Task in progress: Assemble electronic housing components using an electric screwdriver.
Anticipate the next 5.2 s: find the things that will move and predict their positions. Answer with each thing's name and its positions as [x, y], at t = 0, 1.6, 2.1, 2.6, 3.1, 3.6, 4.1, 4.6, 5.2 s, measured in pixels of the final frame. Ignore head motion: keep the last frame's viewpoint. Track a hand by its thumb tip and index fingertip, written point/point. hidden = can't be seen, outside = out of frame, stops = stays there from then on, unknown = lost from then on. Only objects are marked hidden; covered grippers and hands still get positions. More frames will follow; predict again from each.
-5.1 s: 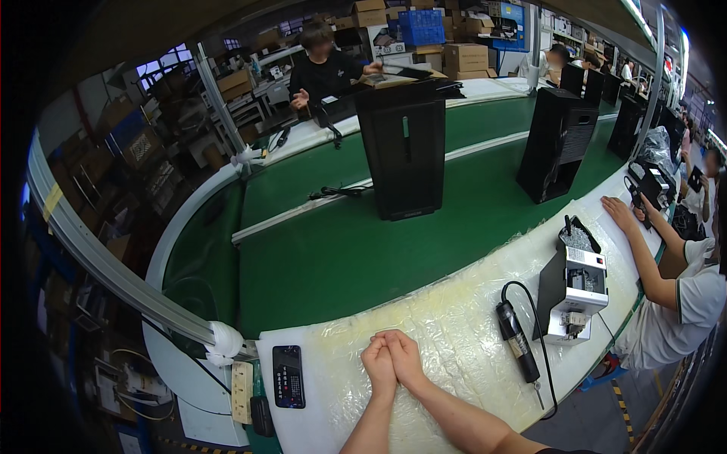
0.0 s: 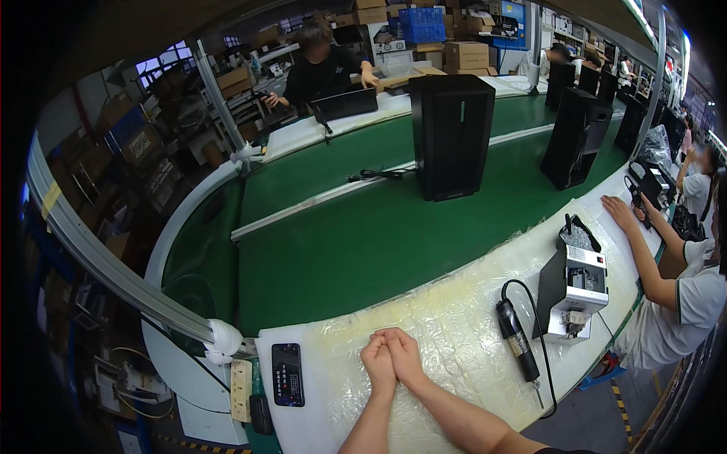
left hand: [386, 343]/[394, 345] [386, 343]/[395, 346] [386, 343]/[395, 346] [386, 343]/[395, 345] [383, 345]/[393, 346] [374, 356]/[373, 324] [366, 361]/[367, 335] [361, 332]/[364, 331] [367, 335]/[374, 327]

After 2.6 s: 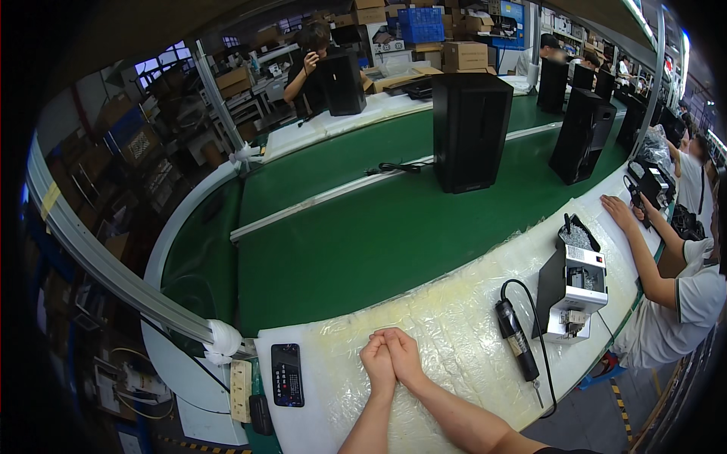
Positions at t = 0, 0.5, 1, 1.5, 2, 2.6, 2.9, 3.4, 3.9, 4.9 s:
left hand: [385, 343]/[395, 345] [383, 345]/[393, 346] [373, 356]/[373, 324] [365, 361]/[366, 335] [361, 332]/[363, 331] [367, 335]/[373, 328] [376, 343]/[379, 336] [365, 350]/[374, 330] [356, 357]/[366, 359] outside

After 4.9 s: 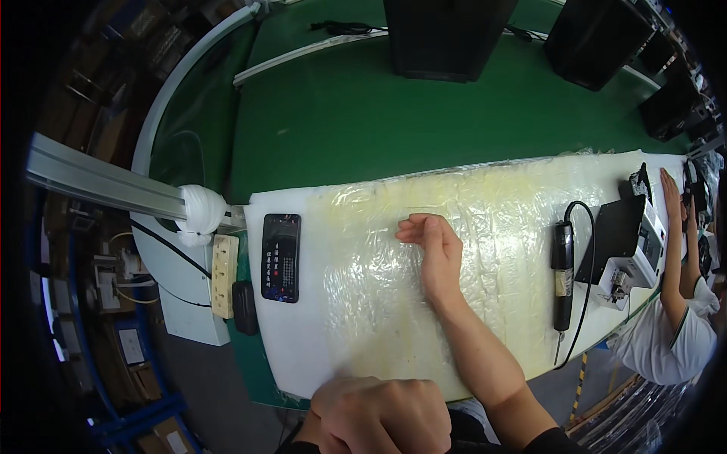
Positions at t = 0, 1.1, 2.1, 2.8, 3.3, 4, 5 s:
left hand: outside outside outside [392, 258]/[416, 253] [365, 452]/outside outside [445, 384]/[436, 373]

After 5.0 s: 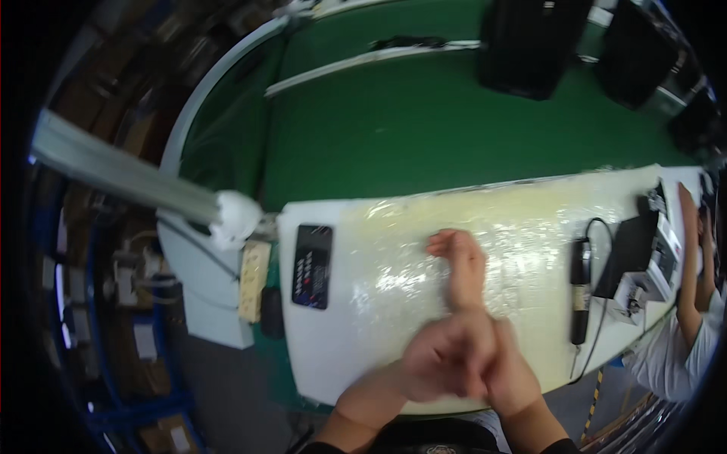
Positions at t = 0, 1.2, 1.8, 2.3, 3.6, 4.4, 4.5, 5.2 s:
black plastic housing with power cord: [529, 48] [537, 6] [575, 129] [518, 257] [424, 358] [463, 400] [462, 399] [469, 412]
black electric screwdriver: [580, 293] [580, 293] [580, 293] [580, 293] [699, 331] hidden hidden hidden
left hand: [468, 373]/[459, 367] [442, 215]/[436, 241] [436, 209]/[436, 237] [359, 253]/[363, 243] [278, 314]/[285, 357] [541, 392]/[534, 340] [540, 390]/[530, 339] [550, 396]/[531, 361]
right hand: [460, 232]/[439, 235] outside [551, 134]/[579, 139] [557, 306]/[564, 296] unknown

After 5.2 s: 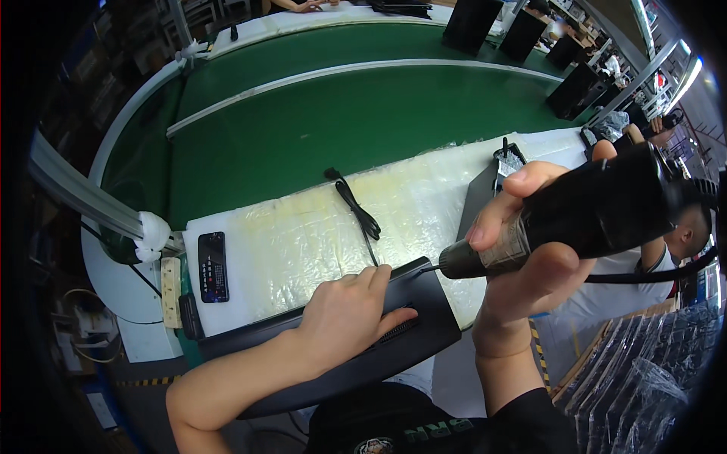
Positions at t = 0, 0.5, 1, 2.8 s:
black plastic housing with power cord: [346, 343] [343, 339] [351, 330] [330, 351]
black electric screwdriver: [562, 221] [549, 189] [566, 225] [283, 357]
left hand: [412, 315]/[378, 287] [401, 311]/[376, 272] [296, 323]/[273, 315] [332, 328]/[300, 313]
right hand: [580, 266]/[582, 138] [555, 229]/[551, 132] [567, 210]/[578, 210] [273, 411]/[349, 155]

